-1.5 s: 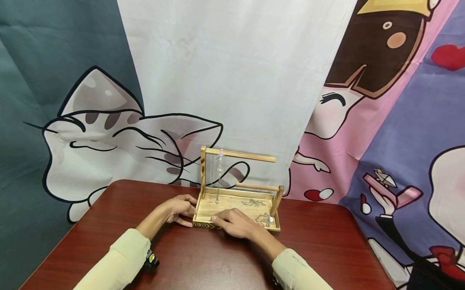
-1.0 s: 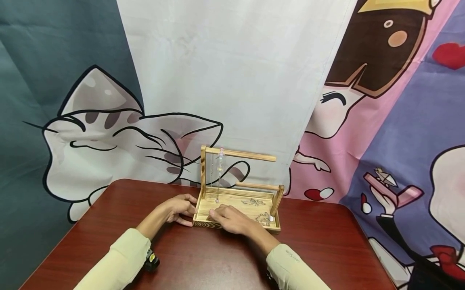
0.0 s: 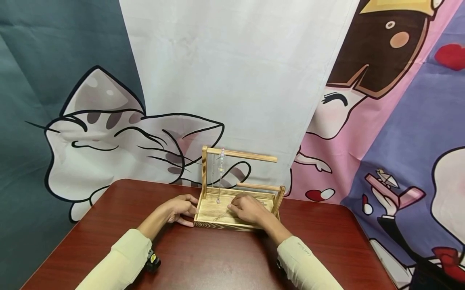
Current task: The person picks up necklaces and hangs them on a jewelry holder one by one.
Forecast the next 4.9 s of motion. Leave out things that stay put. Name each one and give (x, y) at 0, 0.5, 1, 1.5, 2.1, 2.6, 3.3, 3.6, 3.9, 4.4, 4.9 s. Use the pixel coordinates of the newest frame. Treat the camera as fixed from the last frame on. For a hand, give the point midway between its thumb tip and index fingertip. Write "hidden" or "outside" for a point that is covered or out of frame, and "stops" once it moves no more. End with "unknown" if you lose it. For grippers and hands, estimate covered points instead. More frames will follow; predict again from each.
thin gold necklace: (221, 215) (219, 215) (218, 217) (222, 214) (231, 211) (236, 213) (234, 211) (238, 209) (244, 204) (249, 200) (258, 187)
right hand: (230, 210) (222, 212) (225, 212) (228, 208) (234, 207) (237, 206) (236, 205) (238, 201) (245, 195) (250, 186) (259, 174)

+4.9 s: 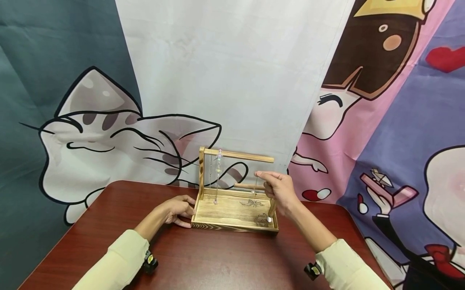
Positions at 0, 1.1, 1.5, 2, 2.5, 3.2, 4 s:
thin gold necklace: (255, 188) (269, 166) (276, 159) (273, 165) (271, 168) (255, 167) (240, 165)
right hand: (256, 174) (274, 148) (281, 140) (277, 147) (272, 149) (259, 146) (240, 145)

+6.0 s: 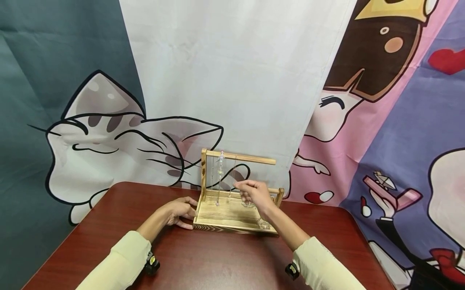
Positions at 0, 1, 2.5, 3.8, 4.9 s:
silver necklace with white tag: (248, 205) hidden hidden (247, 207) (252, 195)
right hand: (234, 186) (244, 205) (250, 209) (247, 202) (255, 179)

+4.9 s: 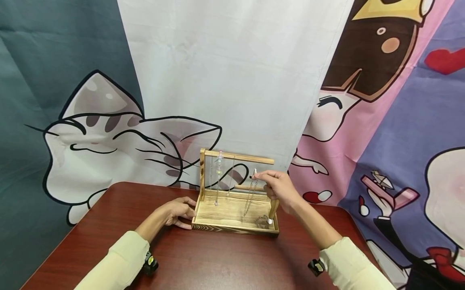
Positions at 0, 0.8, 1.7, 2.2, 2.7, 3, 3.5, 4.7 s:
silver necklace with white tag: (250, 194) (263, 175) (278, 160) (271, 165) (260, 174) (251, 174) (241, 177) (241, 176)
right hand: (254, 178) (268, 156) (284, 137) (276, 145) (263, 153) (252, 157) (241, 162) (246, 195)

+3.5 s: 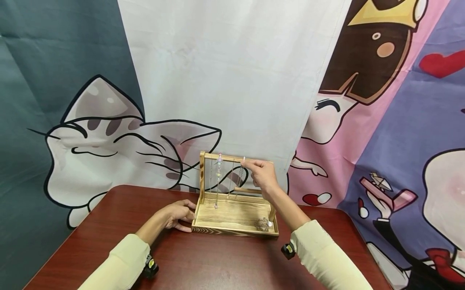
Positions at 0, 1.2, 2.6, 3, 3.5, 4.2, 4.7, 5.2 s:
chunky silver chain necklace: (264, 223) (264, 223) hidden hidden (239, 218) (236, 218) (242, 215) (248, 218)
right hand: (241, 164) (246, 197) (236, 226) (226, 222) (245, 214) (243, 214) (245, 207) (248, 206)

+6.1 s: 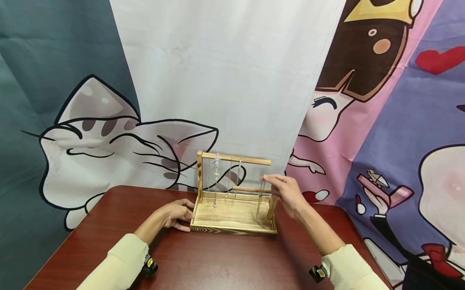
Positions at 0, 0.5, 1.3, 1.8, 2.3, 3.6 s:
chunky silver chain necklace: (261, 199) (261, 188) (265, 171) (276, 159) (278, 147) (254, 174)
right hand: (262, 179) (268, 164) (274, 144) (283, 128) (285, 116) (258, 147)

